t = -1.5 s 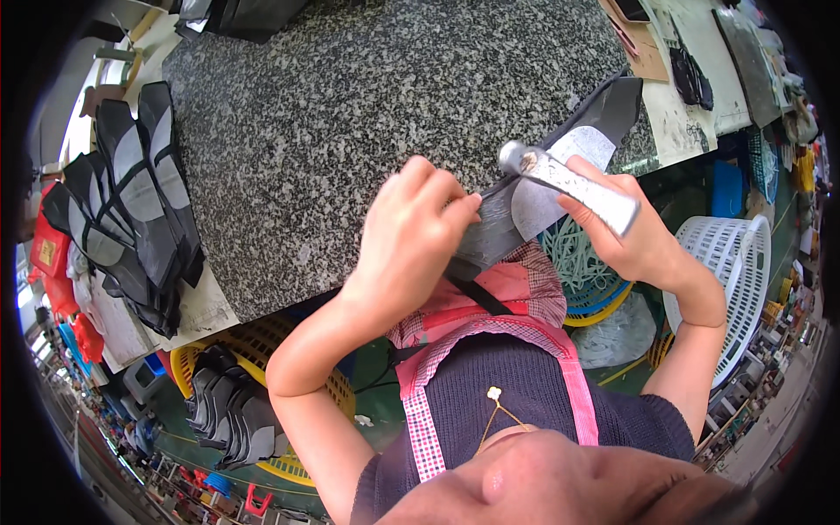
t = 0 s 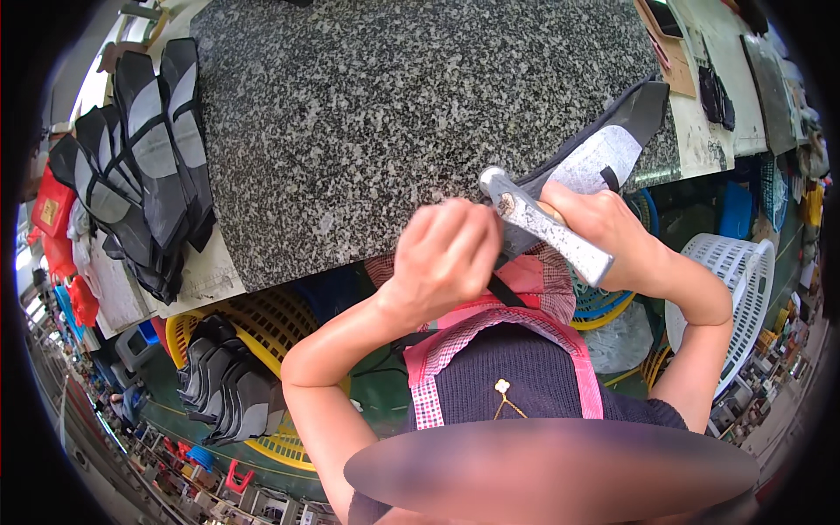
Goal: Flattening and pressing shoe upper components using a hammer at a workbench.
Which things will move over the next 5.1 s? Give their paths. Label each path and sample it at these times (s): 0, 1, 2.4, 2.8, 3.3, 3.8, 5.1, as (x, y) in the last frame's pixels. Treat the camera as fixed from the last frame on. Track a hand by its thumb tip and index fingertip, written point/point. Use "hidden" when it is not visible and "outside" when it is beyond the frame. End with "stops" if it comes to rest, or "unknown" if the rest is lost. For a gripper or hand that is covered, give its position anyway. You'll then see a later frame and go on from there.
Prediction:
metal hammer with wooden handle: (545, 223) (632, 113) (660, 118) outside outside (648, 17) (631, 161)
black and grey shoe upper: (577, 177) (136, 151) (135, 143) stops
black and grey shoe upper: hidden hidden (462, 54) (453, 54) (133, 112) (471, 207) (480, 217)
small stack of black and grey shoe uppers: hidden hidden (457, 38) (438, 44) stops
left hand: (485, 242)/(495, 212) (178, 178)/(157, 175) (486, 111)/(481, 27) (502, 62)/(490, 34) (147, 88)/(87, 133) (555, 200)/(551, 179) (524, 163)/(546, 144)
right hand: (548, 238)/(551, 210) (656, 96)/(635, 118) (666, 106)/(636, 117) (513, 18)/(547, 2) (513, 15)/outside (642, 36)/(629, 33) (625, 186)/(619, 174)

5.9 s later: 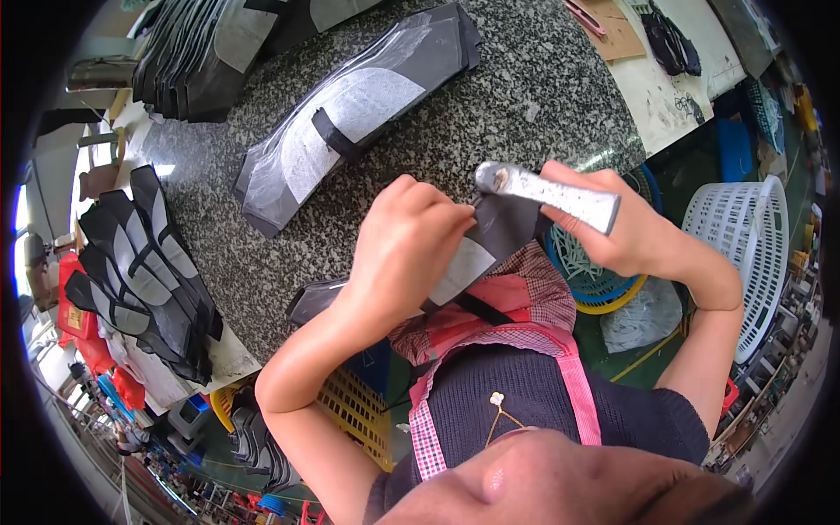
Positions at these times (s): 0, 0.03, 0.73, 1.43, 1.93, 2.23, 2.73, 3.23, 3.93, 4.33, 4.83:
metal hammer with wooden handle: (549, 194) (553, 191) (536, 217) (509, 268) (561, 177) (553, 196) (539, 201) (507, 262) (558, 197) (537, 221) (522, 213)
black and grey shoe upper: (440, 273) (442, 274) (426, 295) (430, 303) (473, 245) (488, 236) (472, 258) (461, 269) (482, 221) (513, 205) (493, 207)
left hand: (457, 231)/(467, 212) (459, 233)/(469, 215) (441, 255)/(442, 244) (428, 273)/(435, 263) (467, 213)/(462, 197) (467, 227)/(472, 209) (449, 254)/(450, 239) (435, 283)/(438, 261) (471, 226)/(472, 208) (464, 231)/(460, 221) (436, 262)/(442, 237)
right hand: (564, 219)/(551, 202) (565, 220)/(552, 201) (544, 245)/(540, 221) (525, 280)/(520, 248) (558, 196)/(555, 182) (563, 212)/(553, 195) (546, 234)/(532, 209) (526, 269)/(515, 249) (561, 222)/(551, 198) (559, 241)/(540, 210) (539, 241)/(529, 220)

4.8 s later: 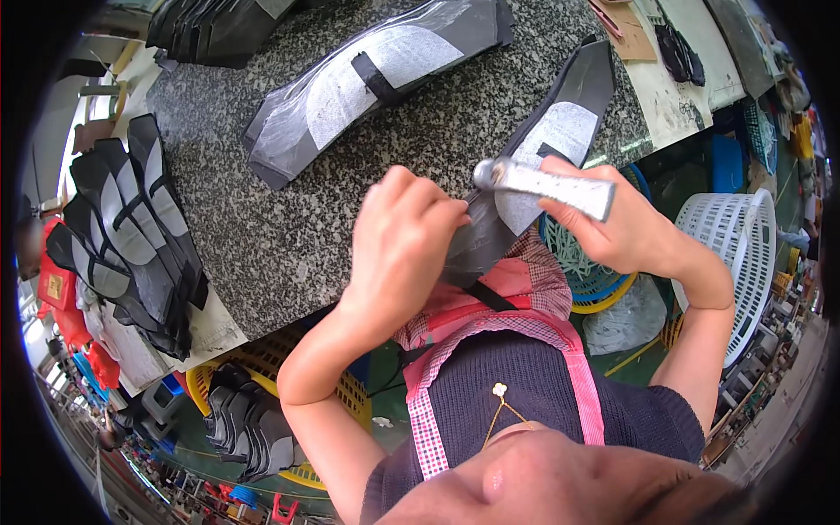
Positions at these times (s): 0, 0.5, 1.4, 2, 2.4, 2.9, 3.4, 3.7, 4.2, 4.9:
metal hammer with wooden handle: (545, 185) (551, 212) (535, 227) (552, 145) (657, 87) (513, 3) outside (547, 11) (484, 36) (568, 87)
black and grey shoe upper: (545, 155) (542, 161) (535, 165) (488, 207) (83, 225) (100, 235) stops
black and grey shoe upper: (374, 76) (374, 76) (374, 76) (374, 76) (374, 76) (442, 25) (461, 23) (383, 46) (136, 106) (410, 243)
left hand: (452, 230)/(462, 203) (440, 250)/(452, 225) (442, 257)/(442, 234) (456, 241)/(468, 206) (145, 274)/(124, 257) (446, 86)/(429, 22) (421, 65)/(435, 35) (426, 20)/(406, 26) (94, 102)/(99, 113) (472, 247)/(494, 208)
right hand: (560, 214)/(551, 193) (546, 240)/(534, 215) (524, 250)/(523, 219) (574, 180)/(548, 170) (675, 84)/(636, 81) (512, 5)/(511, 34) outside/(525, 17) (552, 31)/(528, 46) (496, 46)/(499, 64) (551, 112)/(530, 96)

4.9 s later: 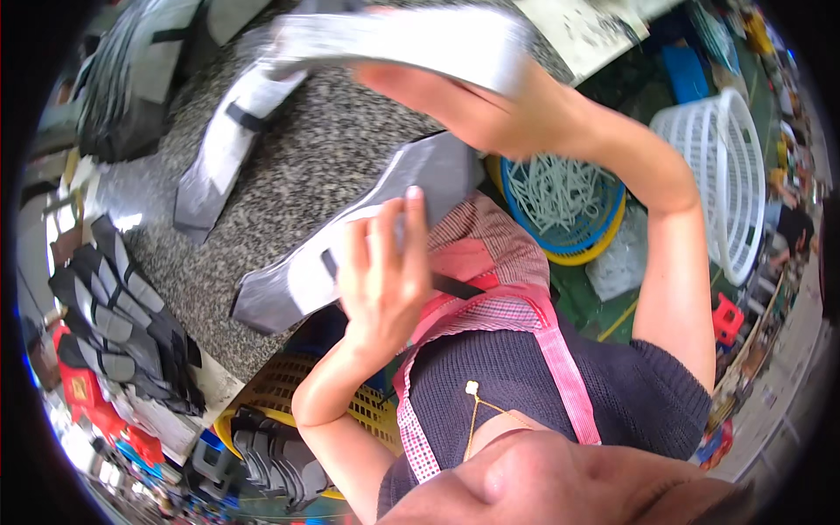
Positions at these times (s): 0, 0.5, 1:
metal hammer with wooden handle: (407, 50) (507, 159) (495, 125)
black and grey shoe upper: (344, 252) (373, 245) (362, 249)
left hand: (405, 238)/(409, 194) (407, 151)/(405, 137) (397, 181)/(413, 153)
right hand: (385, 87)/(380, 76) (513, 180)/(518, 168) (511, 148)/(500, 141)

